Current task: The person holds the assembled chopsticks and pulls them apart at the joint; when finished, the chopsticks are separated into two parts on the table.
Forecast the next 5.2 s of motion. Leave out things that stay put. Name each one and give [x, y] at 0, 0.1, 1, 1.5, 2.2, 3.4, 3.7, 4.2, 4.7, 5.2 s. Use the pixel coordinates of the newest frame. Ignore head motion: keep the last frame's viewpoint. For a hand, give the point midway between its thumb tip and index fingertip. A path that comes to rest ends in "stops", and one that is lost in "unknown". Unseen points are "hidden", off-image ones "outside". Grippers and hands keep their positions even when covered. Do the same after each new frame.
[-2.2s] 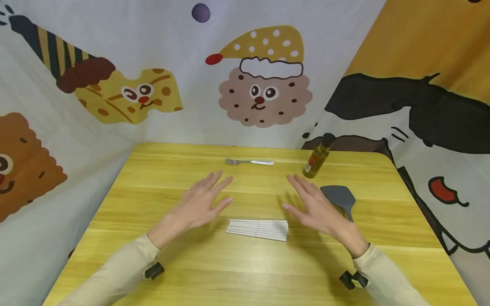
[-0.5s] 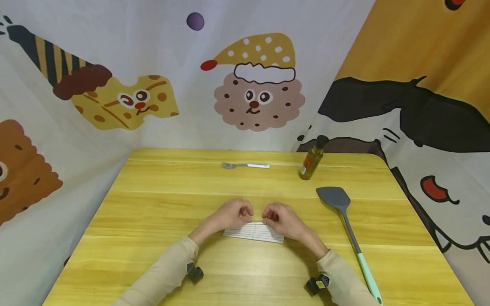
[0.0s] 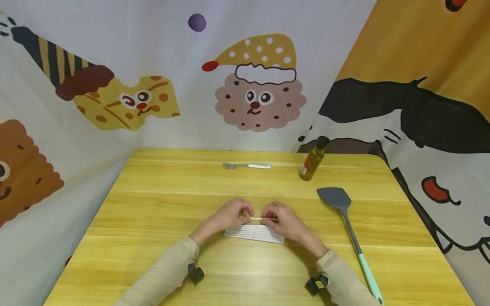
white chopstick tip half: [247, 218] [247, 218] [247, 208] [190, 186] [215, 180] [231, 174] [230, 175] stops
white chopstick handle half: [266, 219] [266, 219] [264, 210] [310, 201] [293, 188] [275, 176] stops
left hand: [253, 220] [253, 220] [255, 210] [197, 187] [218, 179] [234, 175] [235, 175] [237, 173] [238, 189] [245, 217]
right hand: [264, 221] [264, 220] [260, 211] [306, 202] [290, 187] [272, 175] [271, 176] [274, 173] [274, 186] [268, 215]

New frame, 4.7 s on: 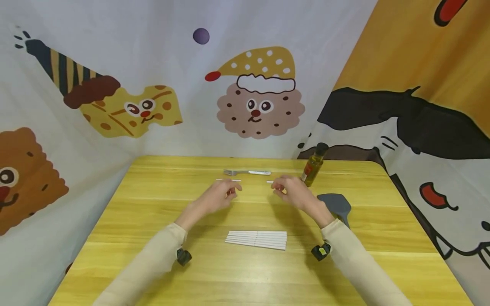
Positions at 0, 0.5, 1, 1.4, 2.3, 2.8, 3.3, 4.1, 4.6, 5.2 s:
white chopstick tip half: [243, 231] [243, 231] [247, 232] [247, 231] [245, 218] [242, 218] [233, 204] [218, 183] [226, 183] [229, 185]
white chopstick handle half: [272, 232] [272, 232] [268, 232] [267, 232] [264, 221] [263, 220] [310, 204] [288, 184] [278, 184] [276, 186]
left hand: [240, 194] [246, 222] [249, 232] [249, 232] [250, 222] [247, 222] unknown
right hand: [274, 191] [269, 220] [264, 231] [264, 231] [260, 220] [260, 222] [309, 207] [283, 183] [277, 183] [273, 186]

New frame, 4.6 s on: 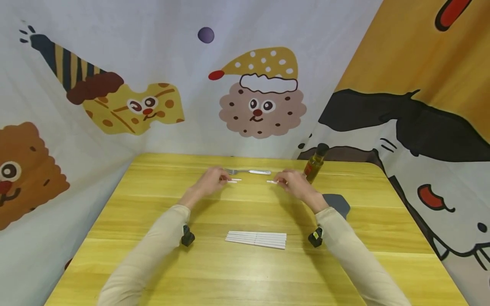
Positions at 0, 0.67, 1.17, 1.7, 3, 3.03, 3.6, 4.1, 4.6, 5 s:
white chopstick tip half: [243, 232] [243, 232] [243, 232] [243, 232] [243, 232] [243, 232] [248, 233] [248, 233] [248, 229] [247, 223]
white chopstick handle half: [272, 234] [272, 234] [272, 234] [272, 234] [272, 234] [272, 234] [268, 234] [268, 233] [267, 230] [266, 223]
left hand: [229, 182] [231, 184] [233, 185] [233, 185] [243, 212] [244, 214] [253, 233] [255, 233] [254, 230] [256, 227]
right hand: [277, 183] [274, 185] [274, 186] [273, 187] [269, 203] [269, 204] [265, 231] [265, 233] [262, 231] [262, 226]

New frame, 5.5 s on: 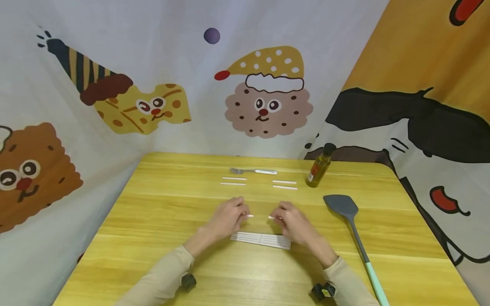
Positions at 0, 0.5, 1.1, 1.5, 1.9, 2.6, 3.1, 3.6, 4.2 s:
white chopstick tip half: [244, 216] [229, 203] [232, 191] stops
white chopstick handle half: [276, 218] [288, 207] [284, 193] stops
left hand: [249, 217] [233, 203] [235, 191] [237, 189] [238, 190] [238, 191] [240, 195] [252, 220] [258, 236]
right hand: [274, 220] [286, 207] [283, 193] [280, 191] [280, 192] [280, 192] [276, 192] [272, 211] [270, 236]

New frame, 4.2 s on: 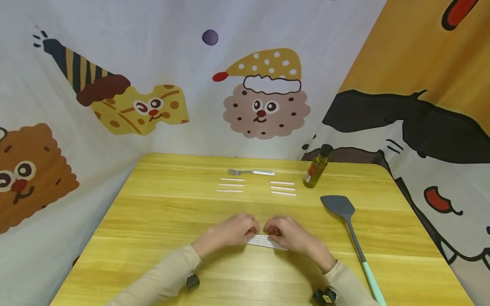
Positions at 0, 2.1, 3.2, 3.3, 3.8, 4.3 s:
white chopstick tip half: [251, 235] [188, 198] [231, 195] stops
white chopstick handle half: [272, 236] [315, 211] [285, 197] [284, 197] stops
left hand: [256, 236] [193, 201] [232, 195] [233, 196] stops
right hand: [268, 236] [314, 213] [287, 197] [285, 198] [282, 199] [281, 200]

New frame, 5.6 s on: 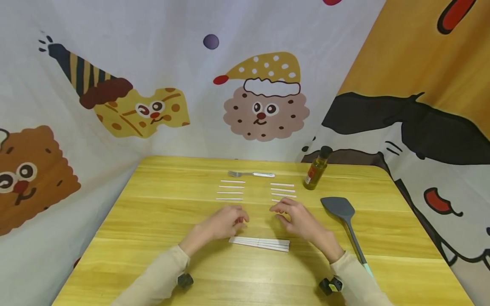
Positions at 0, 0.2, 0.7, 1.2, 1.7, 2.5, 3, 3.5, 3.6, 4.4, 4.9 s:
white chopstick tip half: [246, 237] [246, 237] [249, 238] [249, 234] [248, 228] [245, 225] [185, 192] [216, 196] [220, 197] [232, 204] [233, 204]
white chopstick handle half: [275, 240] [275, 240] [270, 240] [270, 236] [268, 229] [266, 228] [315, 212] [300, 204] [296, 204] [279, 208] [280, 208]
left hand: [248, 225] [249, 231] [253, 240] [253, 235] [254, 231] [250, 226] [191, 194] [220, 196] [223, 197] [236, 205] [236, 206]
right hand: [275, 215] [271, 223] [267, 241] [266, 238] [266, 230] [265, 228] [314, 215] [297, 205] [294, 204] [278, 208] [278, 208]

